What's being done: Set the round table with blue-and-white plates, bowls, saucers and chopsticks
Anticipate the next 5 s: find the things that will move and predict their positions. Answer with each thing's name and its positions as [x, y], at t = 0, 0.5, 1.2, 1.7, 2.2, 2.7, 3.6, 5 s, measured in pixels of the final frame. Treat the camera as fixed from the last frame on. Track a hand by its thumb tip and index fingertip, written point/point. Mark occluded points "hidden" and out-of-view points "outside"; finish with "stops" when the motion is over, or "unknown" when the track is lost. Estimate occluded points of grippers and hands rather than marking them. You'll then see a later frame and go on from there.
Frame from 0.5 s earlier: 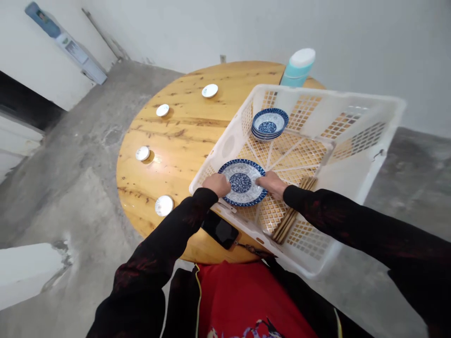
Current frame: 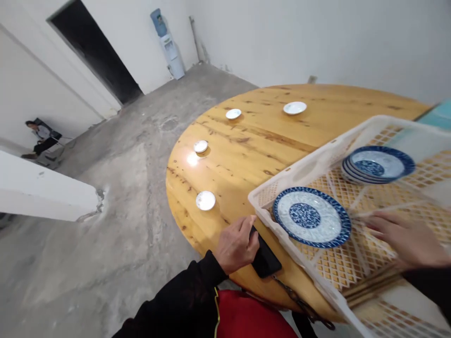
left hand: [256, 234]/[261, 219] [172, 261]/[178, 253] [135, 215]/[142, 211] unknown

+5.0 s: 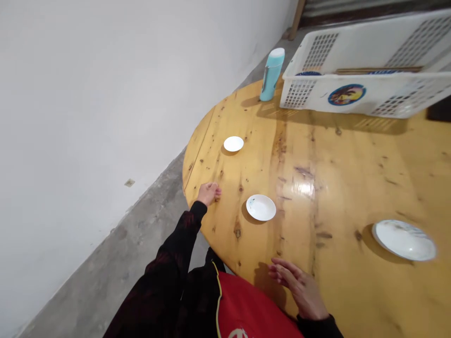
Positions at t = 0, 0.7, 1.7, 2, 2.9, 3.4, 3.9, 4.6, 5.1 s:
small white saucer: [233, 144] [237, 139] [263, 204] [260, 203] [258, 232] [303, 313] outside outside [416, 232]
left hand: [219, 183]/[219, 188] [231, 143]/[231, 146] [253, 194]/[254, 195] [253, 192]/[253, 190] [252, 218]/[249, 222] [292, 291]/[286, 294] outside [422, 247]/[419, 253] [400, 225]/[383, 215]
right hand: [275, 263]/[272, 262] [249, 247]/[251, 253] [269, 210]/[275, 209] [269, 209]/[279, 205] [264, 239]/[262, 242] [316, 334]/[314, 330] outside outside outside/[431, 236]

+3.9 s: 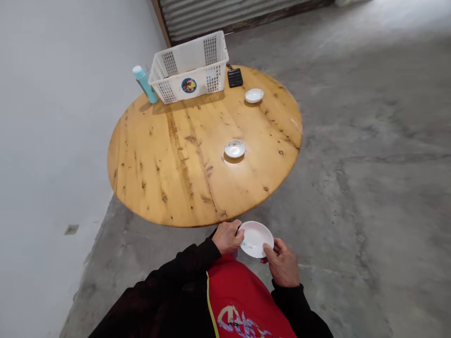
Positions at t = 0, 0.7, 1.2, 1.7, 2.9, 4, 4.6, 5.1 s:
small white saucer: [255, 238] [242, 147] [237, 142] [236, 144] [354, 109] [285, 68] [259, 76] [258, 72]
left hand: [242, 230]/[242, 234] [233, 155]/[235, 158] [229, 150]/[227, 149] unknown
right hand: [264, 242]/[264, 242] [252, 153]/[253, 157] [247, 147]/[246, 149] [245, 149]/[245, 150] [351, 121]/[343, 130] [287, 75]/[281, 83] [260, 88]/[256, 94] [259, 88]/[249, 93]

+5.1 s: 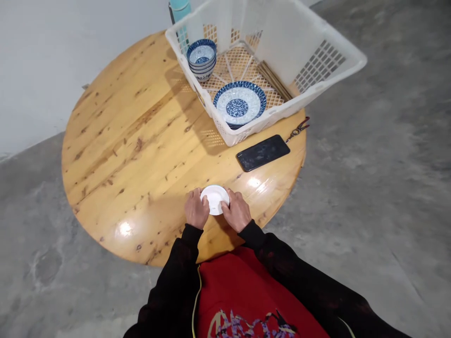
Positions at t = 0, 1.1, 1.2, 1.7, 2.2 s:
small white saucer: [215, 199] [219, 203] [224, 208] [246, 228] [249, 195]
left hand: [203, 197]/[204, 192] [212, 198]/[212, 195] [217, 202]/[217, 199] [238, 222]/[236, 215] [237, 195]/[237, 190]
right hand: [223, 201]/[224, 188] [227, 201]/[226, 199] [232, 205]/[231, 202] [253, 221]/[241, 209] [256, 187]/[242, 182]

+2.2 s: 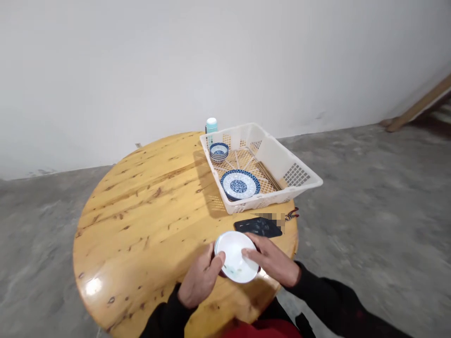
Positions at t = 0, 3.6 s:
small white saucer: [237, 256] [254, 145]
left hand: [226, 250]/[229, 250] [224, 220]/[221, 220]
right hand: [243, 250]/[235, 245] [339, 189]/[330, 187]

